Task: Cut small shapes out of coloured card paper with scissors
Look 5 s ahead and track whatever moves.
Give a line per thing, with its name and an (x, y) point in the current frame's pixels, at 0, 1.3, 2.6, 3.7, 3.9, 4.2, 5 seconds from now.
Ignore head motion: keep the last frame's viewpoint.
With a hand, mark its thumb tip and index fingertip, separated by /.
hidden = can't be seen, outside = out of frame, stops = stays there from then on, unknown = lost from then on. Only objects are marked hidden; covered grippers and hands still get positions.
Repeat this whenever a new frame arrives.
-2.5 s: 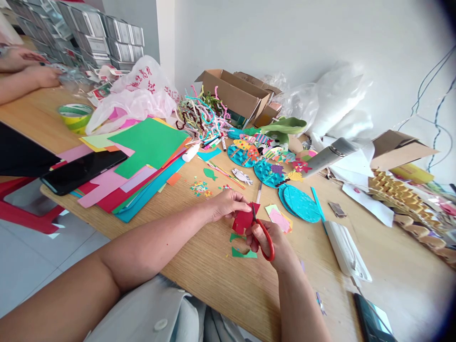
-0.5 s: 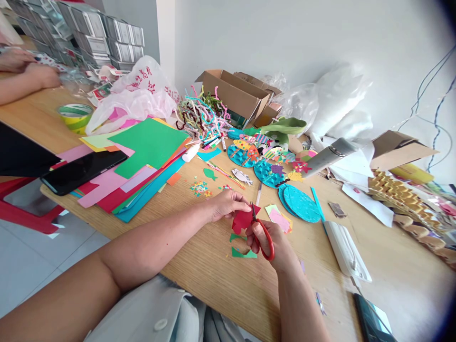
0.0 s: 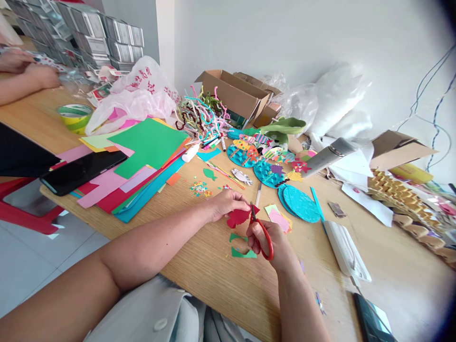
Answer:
red card fish shape: (240, 216) (245, 195) stops
left hand: (252, 208)/(249, 209) (252, 199)/(249, 199) (252, 206)/(250, 205) stops

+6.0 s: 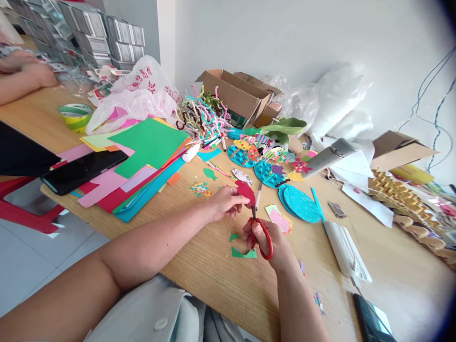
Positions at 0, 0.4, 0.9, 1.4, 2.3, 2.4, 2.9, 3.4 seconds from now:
left hand: (251, 200)/(249, 201) (246, 195)/(242, 197) (250, 206)/(246, 206) (248, 206)/(244, 206) (248, 208)/(247, 210) stops
right hand: (250, 222)/(247, 234) (261, 226)/(256, 240) (251, 234)/(251, 247) (250, 234)/(251, 249) (248, 235)/(252, 251) stops

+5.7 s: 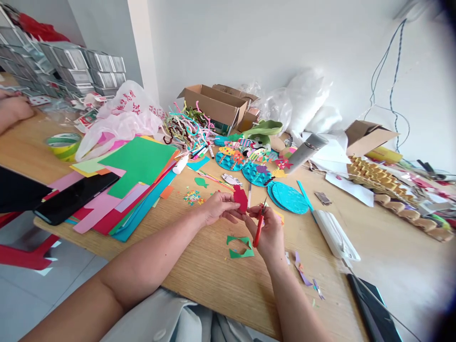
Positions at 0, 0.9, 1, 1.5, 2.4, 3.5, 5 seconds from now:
red-handled scissors: (260, 223) (328, 257) (331, 262) (303, 235) (270, 207) hidden (288, 235)
red card fish shape: (241, 199) (232, 190) (233, 191) (235, 194) (244, 212) (202, 182) (202, 182)
red card offcut strip: (252, 215) (296, 250) (295, 254) (293, 232) stops
left hand: (243, 207)/(243, 207) (237, 198)/(234, 199) (237, 199)/(233, 200) (239, 199)/(236, 206) (241, 213)/(237, 210) (207, 188)/(208, 188) (228, 213)/(231, 215)
right hand: (243, 214)/(249, 211) (300, 251)/(307, 253) (303, 255)/(311, 259) (279, 221)/(284, 225) (253, 202)/(260, 205) unknown

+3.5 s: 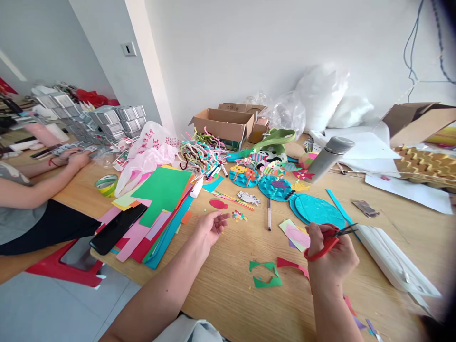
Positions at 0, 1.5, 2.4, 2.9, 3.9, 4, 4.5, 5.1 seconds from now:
red-handled scissors: hidden (321, 261) (314, 240) (313, 240) (275, 253) (273, 251) (282, 238) (278, 241)
small pink card piece: (298, 237) (298, 237) (298, 237) (298, 239) (249, 253) (245, 249) (253, 251) (252, 224)
left hand: (223, 211)/(224, 211) (246, 239)/(250, 240) (245, 242)/(249, 237) (243, 239)/(245, 238) (250, 252)/(251, 247) (248, 248)/(248, 249) (253, 252)/(246, 254) (258, 236)/(256, 236)

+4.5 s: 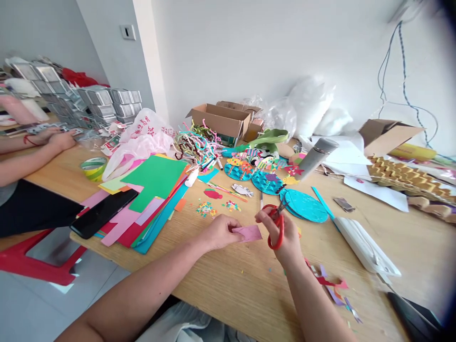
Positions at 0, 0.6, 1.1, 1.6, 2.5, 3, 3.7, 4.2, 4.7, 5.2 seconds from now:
red-handled scissors: (276, 221) (271, 225) (258, 232) (251, 236) stops
small pink card piece: (248, 233) (249, 207) (232, 198) (235, 201) (233, 203) stops
left hand: (246, 236)/(240, 239) (252, 221)/(250, 222) (238, 205)/(238, 205) (242, 209)/(241, 209) stops
right hand: (260, 212)/(261, 217) (253, 215)/(258, 217) (247, 219)/(242, 231) (236, 225)/(239, 239) (236, 225)/(241, 239) (235, 226)/(242, 240) (234, 227)/(245, 240) (235, 227)/(241, 243) (235, 227)/(245, 242) (235, 227)/(246, 242)

